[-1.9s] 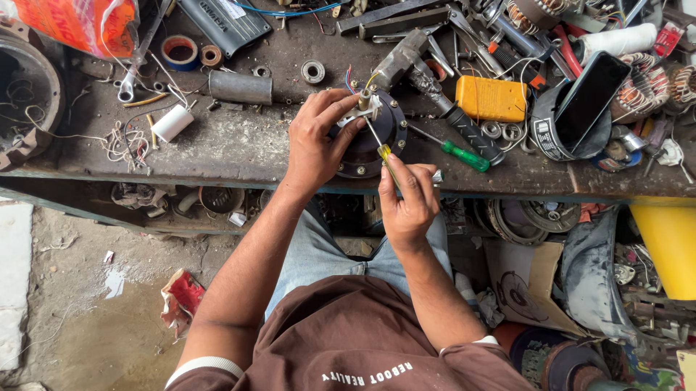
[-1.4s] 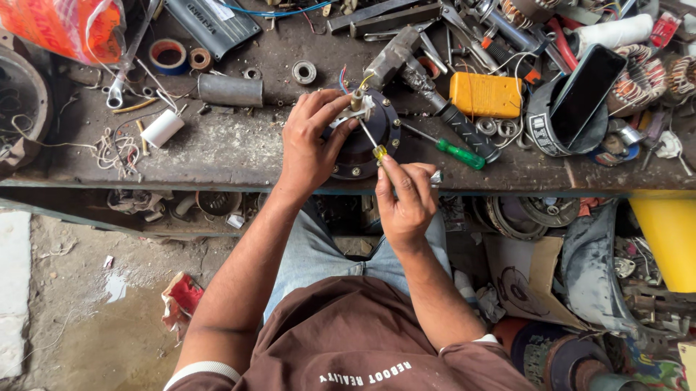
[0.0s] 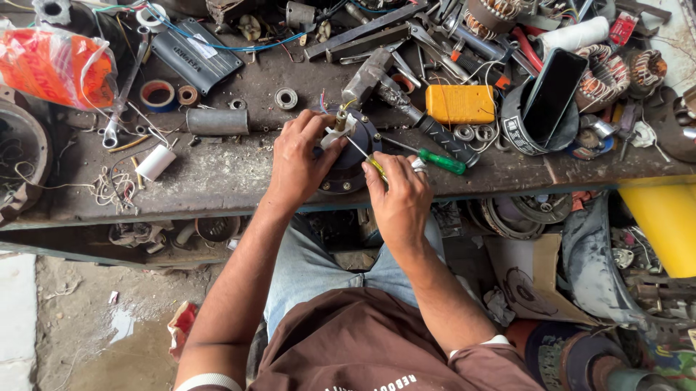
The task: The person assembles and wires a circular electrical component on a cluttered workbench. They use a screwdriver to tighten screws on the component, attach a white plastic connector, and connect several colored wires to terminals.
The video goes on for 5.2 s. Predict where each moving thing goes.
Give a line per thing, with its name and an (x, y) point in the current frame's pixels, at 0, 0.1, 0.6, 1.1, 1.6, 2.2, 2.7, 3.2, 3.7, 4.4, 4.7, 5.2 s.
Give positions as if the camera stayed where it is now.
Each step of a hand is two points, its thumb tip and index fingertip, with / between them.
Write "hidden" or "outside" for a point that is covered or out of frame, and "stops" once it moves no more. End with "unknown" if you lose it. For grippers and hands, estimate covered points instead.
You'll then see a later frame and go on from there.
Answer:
yellow-handled screwdriver: (374, 164) (372, 165) (378, 172) (379, 171) (377, 167) (376, 163) (377, 163) (379, 163) (382, 167) (383, 171) (384, 173) (390, 165)
round dark fan motor with colored wires: (343, 152) (341, 153) (345, 161) (346, 162) (347, 161) (347, 160) (347, 158) (347, 159) (349, 159) (356, 162) (356, 159) (359, 156)
left hand: (344, 142)/(336, 121) (345, 143)/(336, 123) (347, 150)/(337, 132) (345, 152)/(336, 132) (341, 152)/(336, 128) (343, 148)/(336, 127) (344, 146)/(333, 131) (344, 147)/(335, 131) (346, 148)/(341, 130) (351, 149)/(345, 130) (352, 150)/(348, 130) (357, 144)/(349, 124)
right hand: (365, 163)/(375, 156) (365, 162)/(374, 161) (366, 175)/(377, 163) (368, 172)/(375, 157) (366, 164)/(376, 151) (369, 159)/(375, 154) (369, 159)/(378, 156) (371, 160)/(380, 149) (373, 162)/(379, 157) (375, 164)/(382, 151) (375, 174)/(386, 160) (389, 156)/(393, 152)

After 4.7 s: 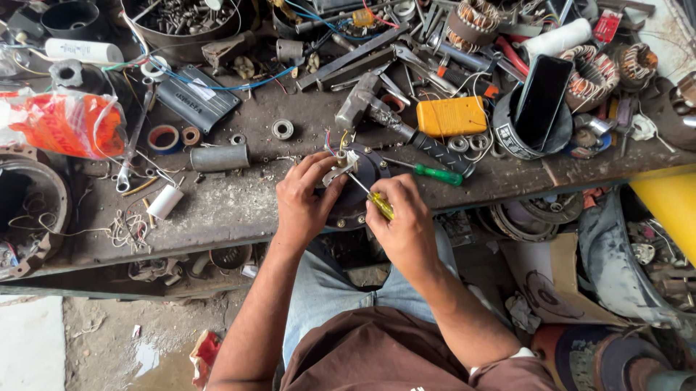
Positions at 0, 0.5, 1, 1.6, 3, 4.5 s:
yellow-handled screwdriver: (375, 199) (381, 190) (382, 186) (369, 212) (393, 183) (364, 197)
round dark fan motor with colored wires: (348, 187) (351, 183) (345, 173) (337, 158) (327, 169) (322, 177)
left hand: (344, 178)/(338, 160) (348, 171)/(339, 153) (343, 172)/(330, 151) (338, 177)/(336, 145) (324, 149)/(328, 121) (329, 163)/(331, 156)
right hand: (367, 201)/(376, 186) (380, 181)/(383, 177) (379, 177)/(383, 175) (379, 201)/(385, 196) (386, 189)/(399, 177) (364, 204)/(368, 196)

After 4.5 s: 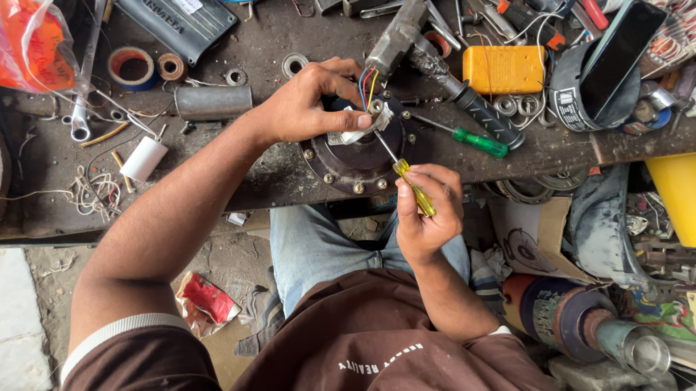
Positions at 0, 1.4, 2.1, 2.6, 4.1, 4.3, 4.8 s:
yellow-handled screwdriver: (406, 174) (414, 161) (407, 162) (408, 166) (403, 154) (411, 158) (406, 160)
left hand: (367, 129)/(365, 115) (367, 133)/(373, 113) (366, 108)/(372, 110) (371, 125)/(383, 104) (370, 124)/(376, 100) (371, 124)/(376, 102) (369, 135)/(377, 113)
right hand: (404, 182)/(412, 174) (406, 159)/(417, 158) (396, 163)/(406, 157) (397, 167)/(408, 151) (400, 149)/(392, 163) (394, 154)/(396, 140) (392, 156)/(396, 157)

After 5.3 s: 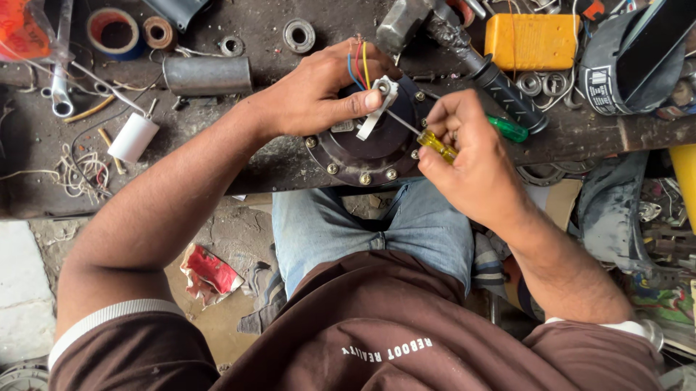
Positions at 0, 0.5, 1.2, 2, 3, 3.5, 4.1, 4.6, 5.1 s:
yellow-handled screwdriver: (428, 140) (431, 135) (434, 144) (428, 143) (418, 142) (422, 157) (424, 150) (422, 148) (427, 142)
left hand: (379, 102)/(389, 79) (377, 102)/(379, 91) (392, 122)/(382, 92) (391, 117)/(402, 90) (386, 105)/(402, 82) (379, 95)/(396, 89) (393, 112)/(396, 87) (396, 115)/(397, 91) (399, 114)/(400, 93)
right hand: (418, 146)/(429, 116) (411, 137)/(430, 128) (413, 143)/(439, 146) (421, 139)/(429, 171) (415, 134)/(424, 171) (409, 165)/(423, 147) (409, 149)/(422, 141) (413, 146)/(426, 149) (416, 143)/(430, 148)

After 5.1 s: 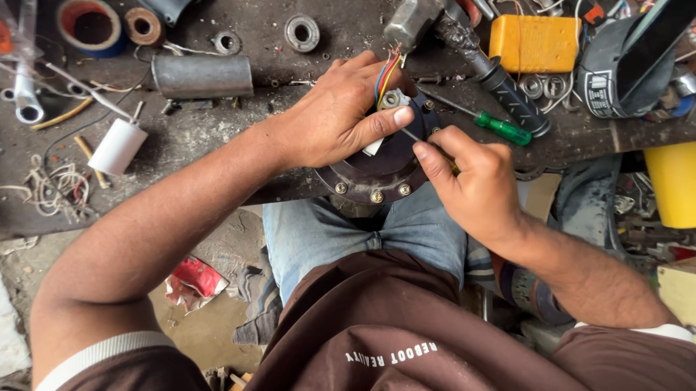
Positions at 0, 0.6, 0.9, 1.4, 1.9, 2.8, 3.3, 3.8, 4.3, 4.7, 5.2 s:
yellow-handled screwdriver: (434, 150) (433, 151) (481, 120) (446, 127) (444, 129) (445, 119) (465, 122) (463, 132) (463, 132) hidden hidden
round dark fan motor with colored wires: (374, 144) (363, 145) (369, 139) (374, 139) (372, 141) (371, 130) (371, 130) (371, 130) (371, 130) (374, 129) (374, 125)
white cylindrical capacitor with leads: (117, 147) (117, 147) (117, 147) (117, 147) (117, 147) (117, 147) (125, 145) (288, 189) (436, 242) (446, 149) (423, 115)
left hand: (407, 121)/(404, 97) (383, 153)/(390, 100) (372, 139)/(392, 109) (389, 157)/(382, 117) (364, 155)/(373, 123) (114, 158)/(59, 146) (131, 157)/(80, 145) (270, 221)/(264, 206) (399, 219)/(391, 197) (382, 135)/(380, 91) (380, 134)/(367, 96)
right hand: (419, 149)/(433, 154) (430, 145)/(431, 160) (462, 119)/(473, 109) (440, 126)/(457, 110) (439, 133)/(457, 124) (438, 125)/(452, 123) (461, 124)/(477, 117) (436, 212)/(465, 195) (430, 259)/(457, 236) (447, 166)/(468, 142) (416, 142)/(446, 120)

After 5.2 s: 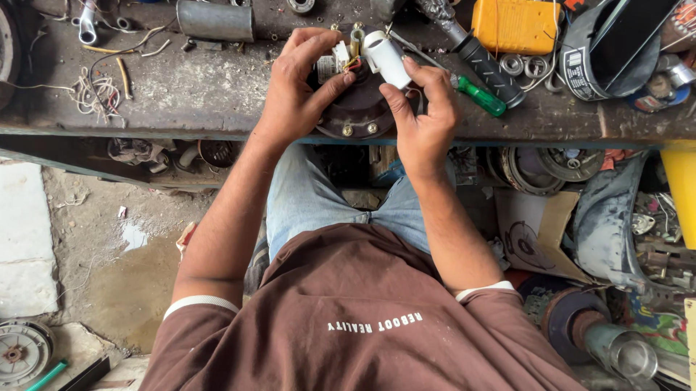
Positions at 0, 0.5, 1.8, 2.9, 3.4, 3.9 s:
white cylindrical capacitor with leads: (387, 60) (383, 55) (386, 59) (380, 42) (381, 42) (374, 46)
left hand: (352, 77)/(340, 39) (348, 75)/(339, 33) (346, 70)/(339, 36) (355, 70)/(342, 38) (359, 70)/(349, 36) (360, 64)/(349, 37)
right hand: (382, 85)/(406, 62) (375, 77)/(396, 63) (389, 73)/(383, 49) (380, 65)/(394, 29) (379, 44)/(385, 38) (380, 38)/(384, 46)

